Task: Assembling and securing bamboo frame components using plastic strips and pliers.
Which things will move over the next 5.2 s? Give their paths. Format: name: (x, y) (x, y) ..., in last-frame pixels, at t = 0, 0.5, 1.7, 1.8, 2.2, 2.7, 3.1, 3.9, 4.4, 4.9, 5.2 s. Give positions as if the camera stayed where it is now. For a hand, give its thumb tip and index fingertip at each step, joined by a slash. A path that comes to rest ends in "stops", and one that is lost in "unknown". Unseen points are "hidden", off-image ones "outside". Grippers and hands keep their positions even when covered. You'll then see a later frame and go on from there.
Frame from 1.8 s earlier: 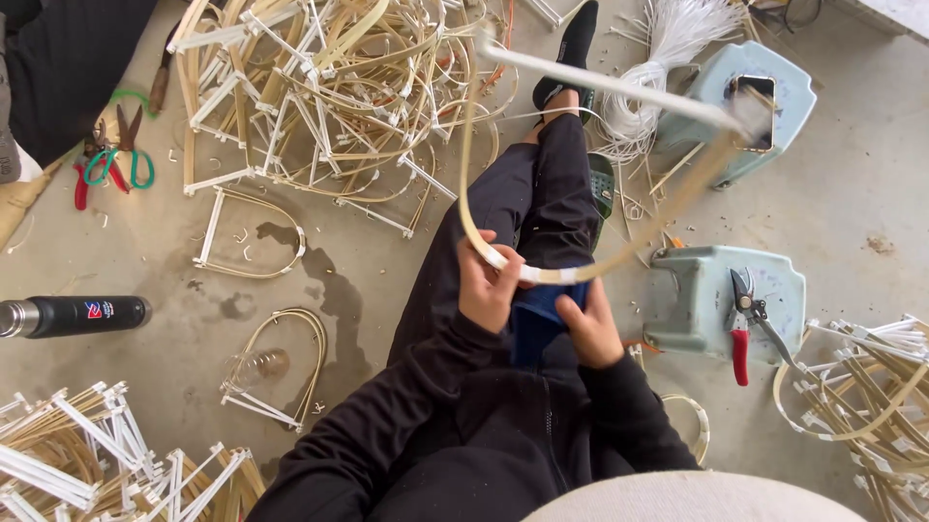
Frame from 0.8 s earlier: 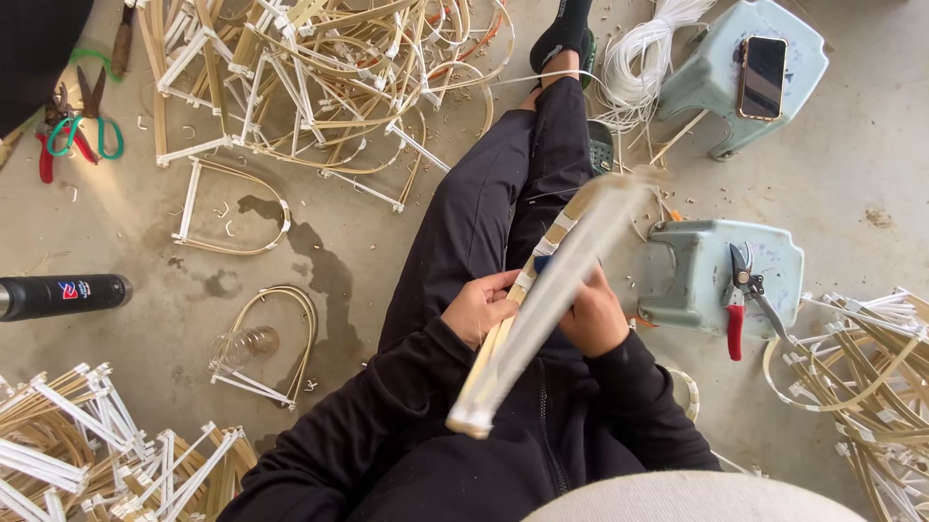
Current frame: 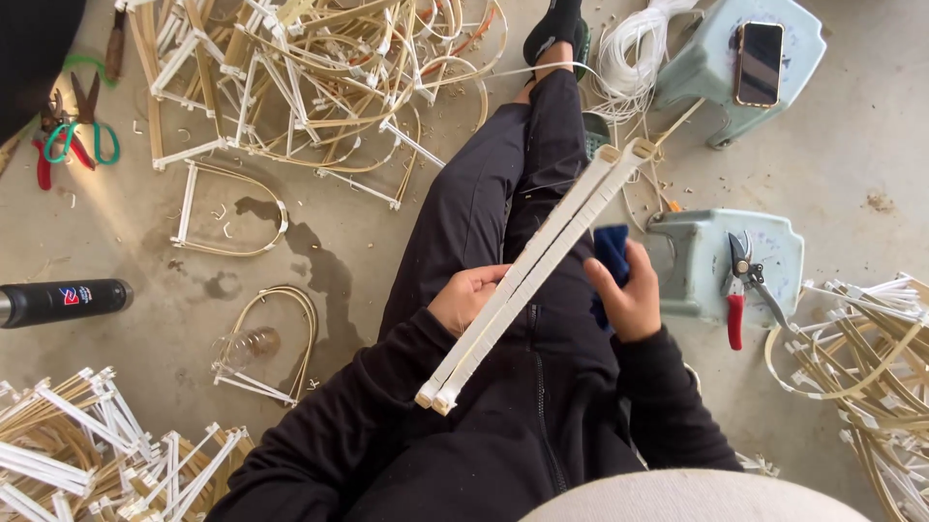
U-shaped bamboo frame with white crossbar: (530, 273) (602, 287) (589, 231) (575, 228) (599, 252) (589, 244) (584, 244) (564, 225) (561, 244) (559, 265) (554, 265)
blue cloth: (610, 255) (582, 261) (571, 308) (581, 268) (533, 280) (530, 272) (581, 228) (513, 276) (532, 272) (551, 268) (612, 243)
left hand: (510, 288)/(526, 275) (509, 298)/(527, 276) (512, 305)/(536, 286) (503, 300)/(527, 277) (503, 308)/(527, 275) (506, 305)/(527, 268) (504, 313)/(531, 289) (511, 293)/(525, 281) (506, 312)/(523, 302) (499, 321)/(518, 297) (497, 328)/(522, 297)
right hand: (590, 267)/(595, 253) (571, 272)/(576, 267) (558, 262)/(550, 267) (572, 276)/(577, 259) (549, 295)/(536, 280) (553, 285)/(540, 263) (598, 249)/(585, 237) (539, 290)/(543, 273) (577, 268)/(558, 249) (563, 298)/(545, 271) (604, 258)/(594, 233)

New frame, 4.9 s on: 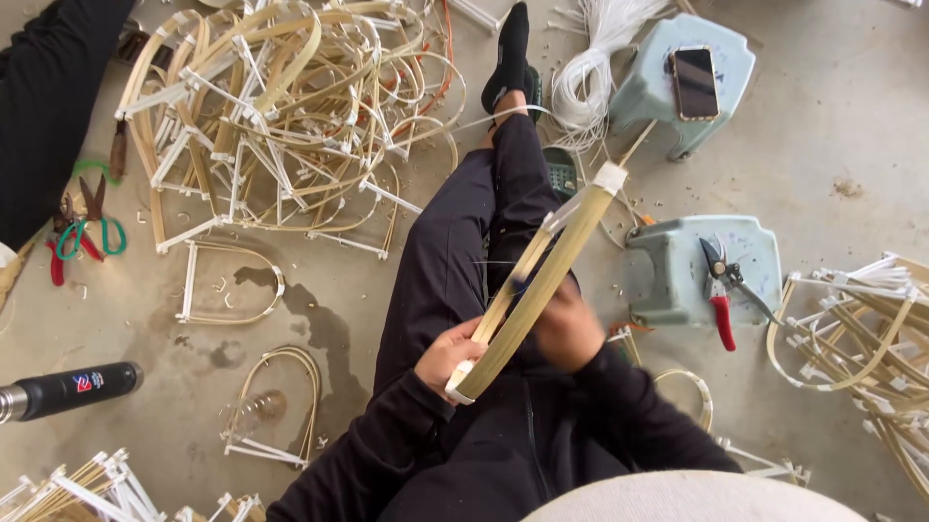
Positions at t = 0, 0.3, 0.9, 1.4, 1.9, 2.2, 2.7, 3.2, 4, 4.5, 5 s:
U-shaped bamboo frame with white crossbar: (534, 283) (529, 283) (516, 264) (492, 248) (566, 277) (560, 291) (550, 325) (553, 333) (425, 361) (470, 385) (468, 395)
blue cloth: (523, 287) (576, 255) (549, 273) (700, 267) (764, 281) (764, 281) (764, 281) (764, 281) (764, 281) (789, 281) (772, 263)
left hand: (485, 346)/(501, 319) (484, 352)/(504, 319) (480, 341)/(502, 319) (495, 320)/(516, 294) (482, 300)/(485, 267) (477, 278)/(460, 240) (471, 256)/(467, 240) (477, 251)/(486, 252) (480, 301)/(495, 301) (526, 329)/(541, 312) (532, 333)/(549, 318)
right hand: (538, 314)/(516, 291) (571, 270)/(557, 248) (563, 295)/(536, 269) (698, 285)/(704, 261) (654, 300)/(610, 259) (619, 308)/(603, 292) (607, 349)/(594, 331) (598, 398)/(591, 378) (765, 303)/(779, 295) (762, 290)/(777, 281) (719, 347)/(784, 317)

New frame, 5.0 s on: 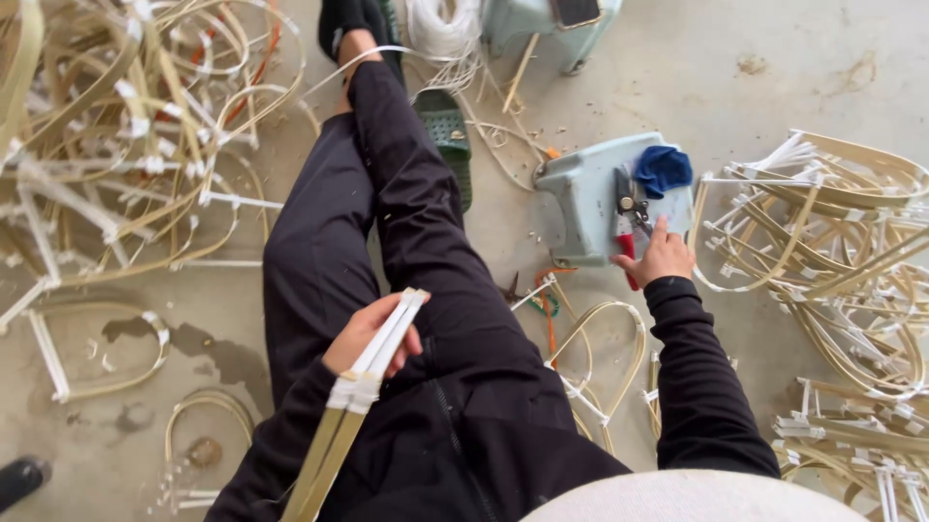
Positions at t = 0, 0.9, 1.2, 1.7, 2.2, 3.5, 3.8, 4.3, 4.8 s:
U-shaped bamboo frame with white crossbar: (348, 413) (364, 516) (358, 508) (374, 502) (378, 503) (330, 480) (367, 494) stops
pruning shears with red and grey handles: (629, 218) (504, 335) (472, 354) (459, 393) (454, 394) (435, 314) (478, 351) (484, 347) (456, 375)
left hand: (404, 324)/(422, 299) (381, 363)/(405, 341) (383, 363)/(408, 340) (380, 360)/(402, 341) (387, 372)/(408, 351) (386, 349)/(405, 321) (379, 352)/(389, 366) (380, 354)/(396, 360) (371, 344)/(391, 315)
right hand: (615, 259)/(667, 215) (495, 375)/(499, 351) (488, 374)/(494, 353) (495, 434)/(457, 353) (500, 423)/(465, 351) (460, 362)/(437, 305) (497, 378)/(493, 337) (492, 383)/(487, 347) (490, 404)/(469, 354)

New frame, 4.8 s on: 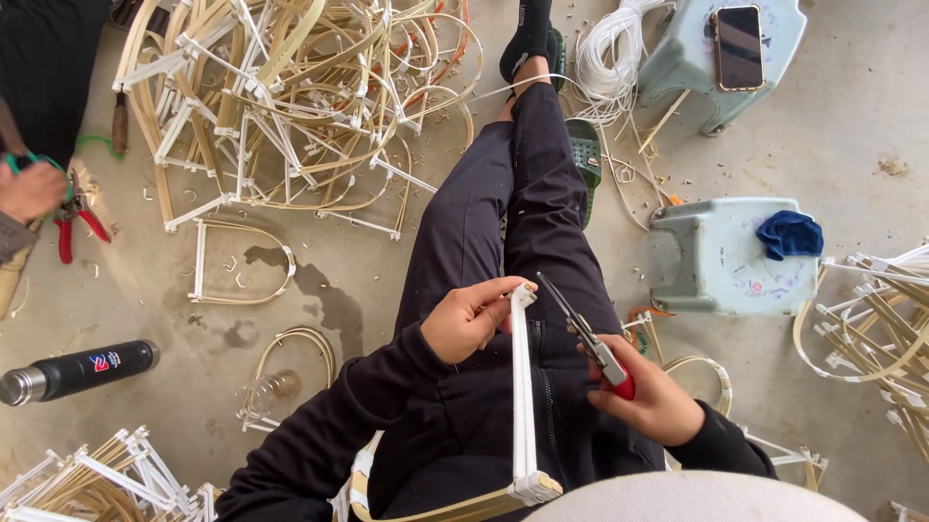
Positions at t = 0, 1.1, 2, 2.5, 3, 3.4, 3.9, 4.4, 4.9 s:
U-shaped bamboo frame with white crossbar: (472, 428) (451, 318) (452, 330) (453, 309) (489, 330) (484, 421) (496, 430) (458, 416) hidden
pruning shears with red and grey handles: (595, 345) (732, 255) (732, 255) (732, 255) (727, 272) (620, 319) (585, 355) (575, 327) (735, 298)
left hand: (509, 303)/(532, 283) (531, 329)/(554, 294) (538, 369)/(536, 351) (535, 337)/(551, 314) (466, 214)/(477, 181) (517, 289)/(536, 277) (521, 318)/(540, 308) (507, 305)/(521, 301) (403, 202)/(369, 176)
right hand: (593, 399)/(583, 346) (610, 291)/(590, 311) (561, 372)/(577, 392) (561, 348)/(550, 356) (697, 308)/(762, 285) (617, 370)/(603, 340) (592, 415)/(576, 331) (573, 362)/(574, 346) (708, 316)/(719, 311)

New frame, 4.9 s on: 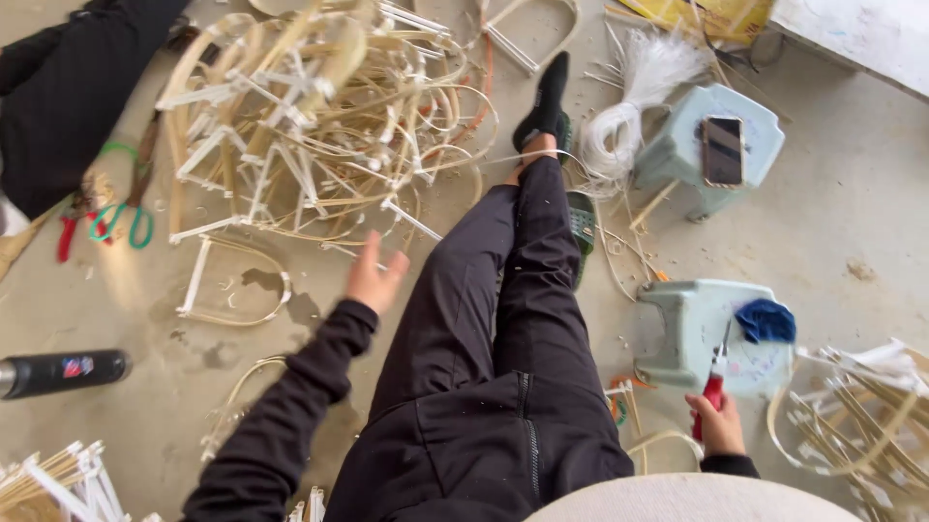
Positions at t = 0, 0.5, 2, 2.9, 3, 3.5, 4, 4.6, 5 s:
blue cloth: (765, 320) (765, 320) (765, 320) (765, 320) (765, 320) (765, 320) (765, 320) (765, 320) (793, 309)
pruning shears with red and grey handles: (716, 377) (724, 344) stops
U-shaped bamboo frame with white crossbar: hidden hidden (570, 272) (558, 294) (554, 300) (523, 333) (519, 349) (576, 305) (500, 294)
left hand: (404, 258)/(373, 231) (476, 344)/(472, 303) (441, 291)/(449, 278) (474, 310)/(480, 304) (475, 308)/(483, 305) (491, 284)/(497, 276) (486, 253)/(497, 257) (499, 337)/(493, 304) (471, 345)/(478, 337)
right hand: (690, 393)/(700, 389) (713, 380)/(776, 360) (584, 438)/(559, 433) (539, 387)/(545, 395) (534, 397)/(544, 403) (503, 439)/(514, 436) (496, 457)/(516, 455) (534, 394)/(533, 384) (758, 302)/(760, 287)

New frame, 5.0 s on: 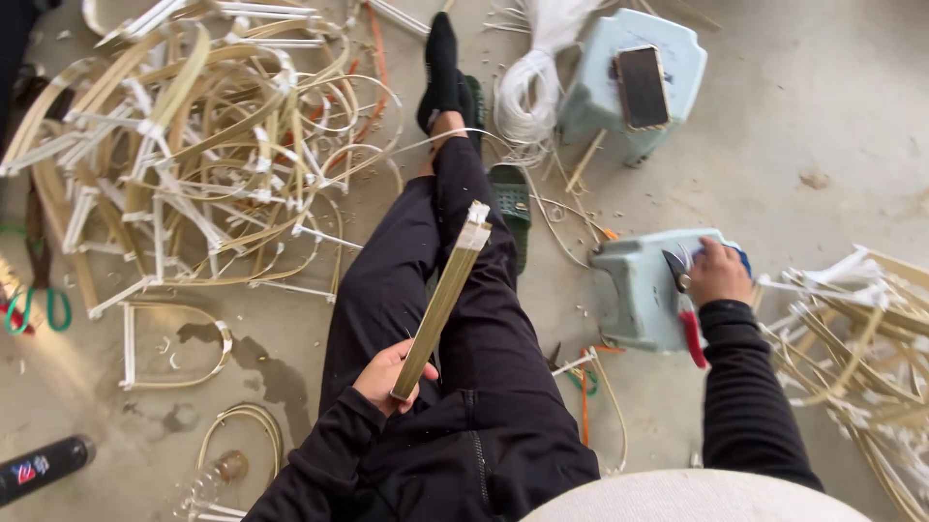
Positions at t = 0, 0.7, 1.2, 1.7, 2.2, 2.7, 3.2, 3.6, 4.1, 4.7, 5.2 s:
blue cloth: (733, 258) (748, 270) (566, 444) (483, 511) (384, 513) (371, 410) (398, 317) (441, 315) (430, 314) (441, 327) (445, 349)
U-shaped bamboo frame with white crossbar: (443, 302) (422, 304) (388, 316) (354, 321) (387, 331) (452, 313) (426, 305) (467, 312) (430, 342) (418, 343) (412, 327)
left hand: (421, 363)/(429, 351) (406, 366)/(420, 349) (382, 393)/(395, 365) (370, 395)/(385, 362) (363, 415)/(378, 374) (388, 373)/(405, 351) (384, 383)/(402, 344) (400, 387)/(406, 385) (388, 415)/(403, 398) (380, 416)/(402, 397) (387, 399)/(398, 399)
right hand: (701, 255)/(701, 239) (767, 254)/(762, 256) (594, 380)/(571, 370) (518, 449)/(498, 431) (420, 440)/(409, 418) (384, 368)/(399, 353) (413, 300)/(427, 256) (454, 304)/(462, 285) (444, 273)/(451, 273) (442, 284)/(453, 277) (454, 311)/(449, 307)

